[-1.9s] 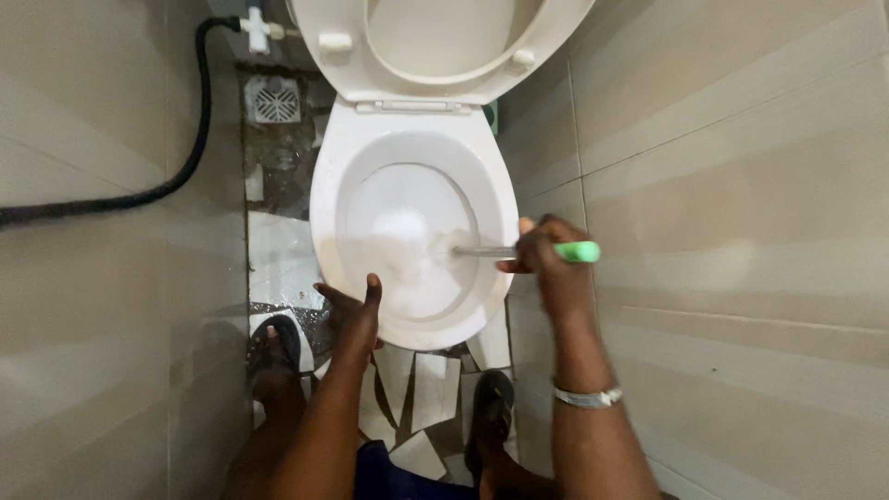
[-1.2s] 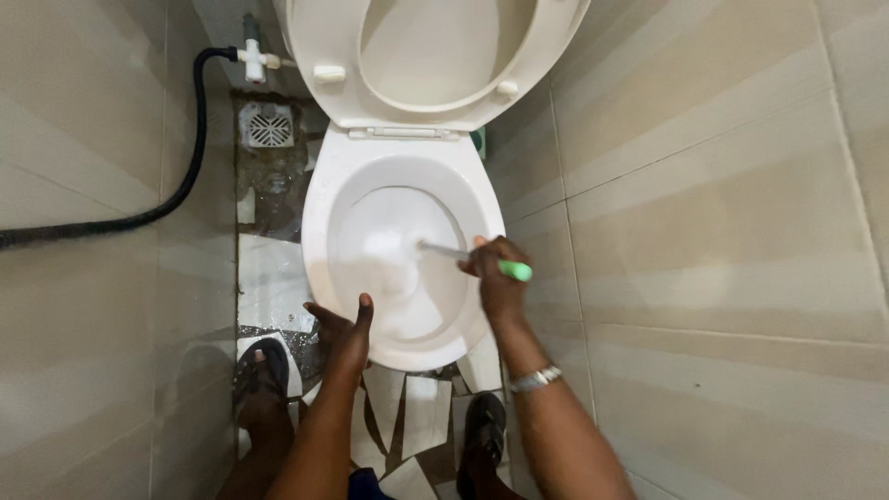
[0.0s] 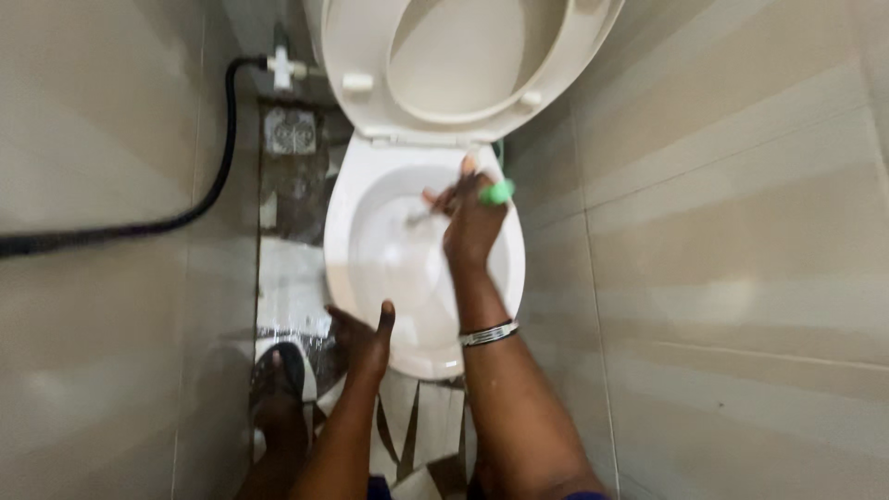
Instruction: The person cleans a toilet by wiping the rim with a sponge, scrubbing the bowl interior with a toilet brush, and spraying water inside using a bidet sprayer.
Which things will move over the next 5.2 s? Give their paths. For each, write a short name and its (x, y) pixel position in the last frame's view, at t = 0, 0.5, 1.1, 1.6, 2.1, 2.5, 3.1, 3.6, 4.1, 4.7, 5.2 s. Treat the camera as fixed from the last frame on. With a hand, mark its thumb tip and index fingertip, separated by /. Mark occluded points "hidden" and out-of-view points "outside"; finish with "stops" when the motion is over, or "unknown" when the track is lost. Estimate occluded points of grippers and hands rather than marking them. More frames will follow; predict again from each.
toilet brush with green grip: (451, 207) (459, 193) (492, 235) (496, 181) (446, 187) (470, 237) (498, 324) (490, 324) (443, 275) (431, 235) (433, 239)
left hand: (396, 302)/(326, 305) (392, 292)/(327, 295) (386, 290)/(326, 294) (379, 292)/(324, 298) (379, 293)/(327, 299) (377, 291)/(325, 297) (377, 291)/(323, 295) (376, 291)/(320, 295) (371, 288)/(321, 290) (361, 291)/(318, 295) (365, 287)/(323, 286)
right hand: (473, 160)/(466, 182) (530, 142)/(505, 165) (480, 210)/(494, 237) (550, 136)/(530, 158) (477, 132)/(469, 154) (483, 164)/(481, 173) (506, 318)/(513, 334) (525, 342)/(520, 343) (477, 256)/(463, 278) (455, 206)/(442, 211) (464, 215)/(445, 239)

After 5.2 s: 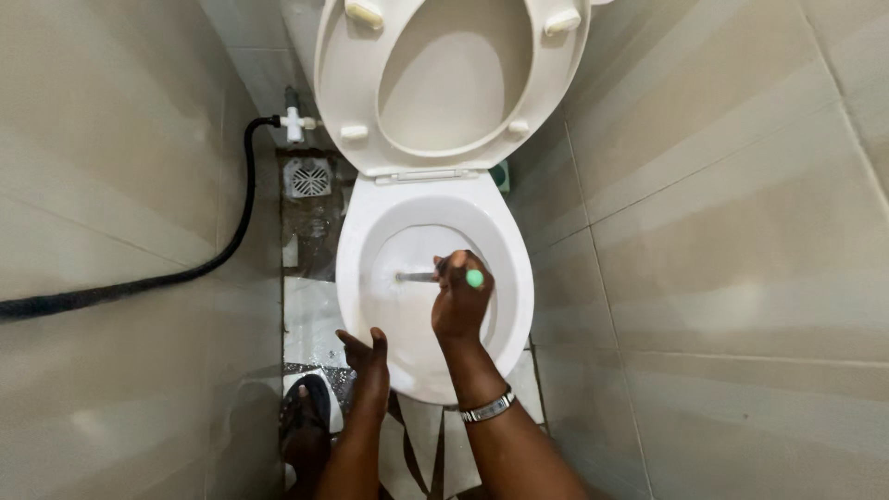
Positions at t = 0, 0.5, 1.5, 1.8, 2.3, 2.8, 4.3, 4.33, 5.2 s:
toilet brush with green grip: (433, 278) (463, 354) (447, 289) (414, 342) (433, 308) (444, 292) (431, 328) (435, 334) (487, 322)
left hand: (378, 327)/(340, 329) (385, 336)/(339, 346) (382, 342)/(340, 348) stops
right hand: (460, 253)/(445, 277) (498, 349)/(495, 369) (490, 280)/(476, 285) (398, 372)/(412, 375) (422, 351)/(442, 357) (482, 280)/(467, 300) (438, 360)/(445, 349) (442, 365)/(450, 349) (507, 336)/(513, 337)

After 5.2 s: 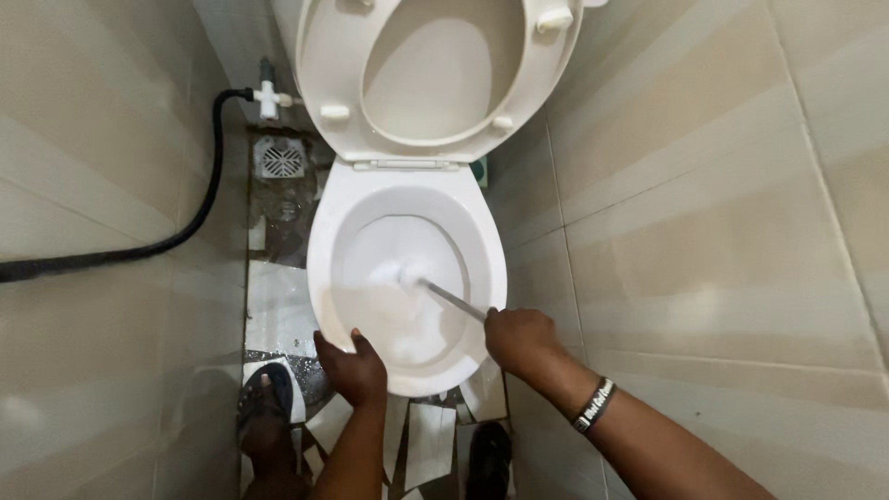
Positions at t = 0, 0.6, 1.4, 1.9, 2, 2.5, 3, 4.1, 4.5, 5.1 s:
toilet brush with green grip: (469, 310) (426, 335) (424, 346) (411, 314) (431, 329) (421, 295) (434, 350) (429, 295) (456, 359) (419, 343)
left hand: (356, 328)/(314, 329) (355, 327)/(312, 329) (357, 324)/(315, 325) (356, 328)/(312, 328) (356, 325)/(312, 325) (354, 321)/(312, 321) (376, 340)/(324, 343) (368, 343)/(316, 338) stops
right hand: (488, 325)/(494, 326) (451, 385)/(454, 369) (446, 386)/(452, 384) (413, 349)/(417, 345) (448, 375)/(448, 365) (431, 312)/(434, 317) (451, 390)/(457, 386) (443, 322)/(449, 316) (480, 397)/(487, 388) (437, 391)/(443, 382)

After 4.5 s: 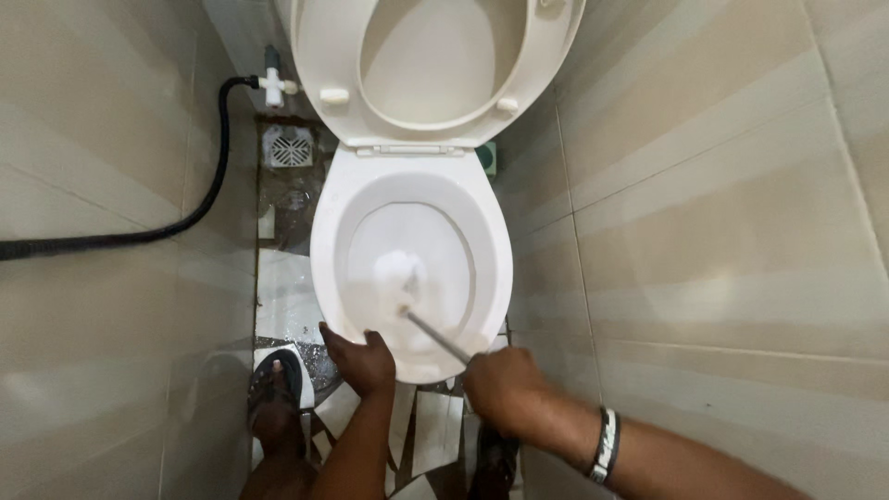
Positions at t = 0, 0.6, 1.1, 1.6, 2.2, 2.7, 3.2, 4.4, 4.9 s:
toilet brush with green grip: (454, 350) (418, 334) (411, 325) (409, 327) (408, 307) (412, 308) (414, 305) (422, 331) (495, 335)
left hand: (369, 329)/(318, 322) (364, 331)/(314, 325) (364, 327)/(318, 332) (354, 307)/(348, 327) (333, 298)/(353, 318) (324, 306)/(356, 321) (332, 302)/(344, 326) (341, 299)/(334, 334) (339, 297)/(339, 332)
right hand: (478, 389)/(486, 380) (435, 383)/(441, 374) (423, 372)/(433, 364) (408, 365)/(412, 358) (410, 352)/(413, 354) (415, 332)/(413, 342) (406, 346)/(410, 358) (441, 382)/(446, 371) (529, 372)/(531, 368)

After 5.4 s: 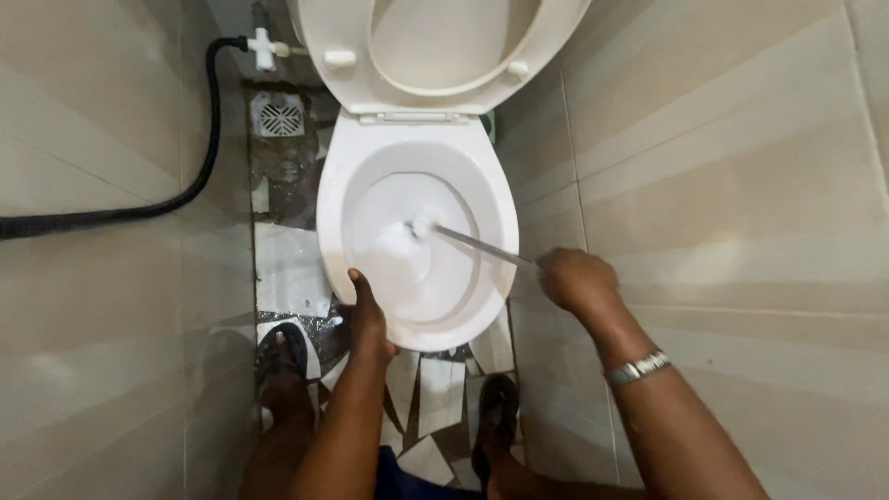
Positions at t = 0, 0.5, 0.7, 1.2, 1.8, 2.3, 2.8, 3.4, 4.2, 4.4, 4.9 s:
toilet brush with green grip: (500, 254) (468, 240) (440, 221) (442, 276) (432, 316) (438, 316) (462, 290) (477, 305) (484, 297) (467, 310) (407, 261)
left hand: (351, 267)/(346, 304) (355, 266)/(344, 305) (354, 270)/(345, 306) (356, 269)/(369, 297) (358, 262)/(355, 298) (353, 267)/(339, 302) (358, 269)/(335, 305) (358, 265)/(332, 301) stops
right hand: (533, 274)/(531, 273) (507, 226)/(513, 224) (466, 189)/(461, 202) (438, 292)/(449, 304) (414, 358)/(437, 363) (427, 334)/(445, 347) (515, 285)/(506, 303) (568, 312)/(538, 318) (560, 290)/(549, 293) (494, 324)/(492, 318) (391, 299)/(388, 283)

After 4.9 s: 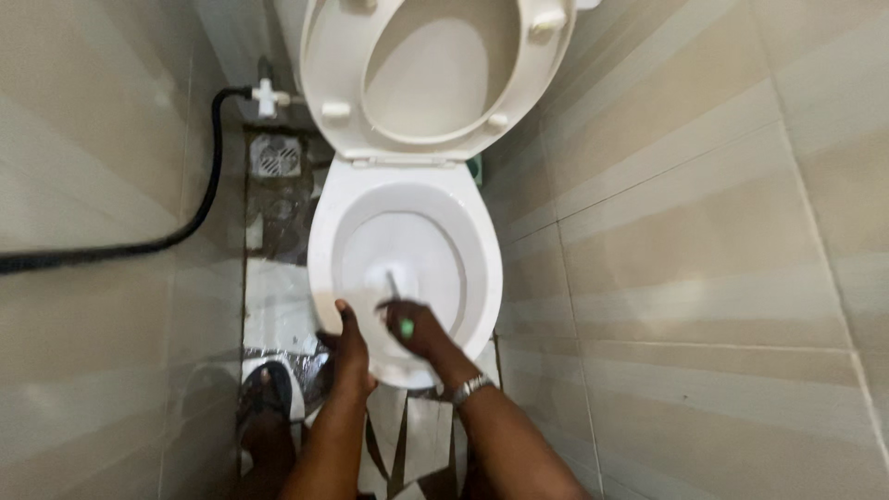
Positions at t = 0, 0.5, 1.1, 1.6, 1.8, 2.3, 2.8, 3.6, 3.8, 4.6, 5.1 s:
toilet brush with green grip: (397, 299) (422, 330) (454, 345) (400, 316) (406, 321) (405, 311) (429, 308) (423, 292) (429, 290) (435, 299) (426, 303)
right hand: (381, 335)/(379, 320) (416, 363)/(419, 362) (453, 373)/(463, 381) (376, 344)/(390, 352) (385, 347)/(399, 355) (390, 342)/(401, 347) (472, 307)/(460, 310) (464, 286)/(445, 292) (473, 278)/(451, 287) (460, 307)/(464, 305) (440, 324)/(439, 315)

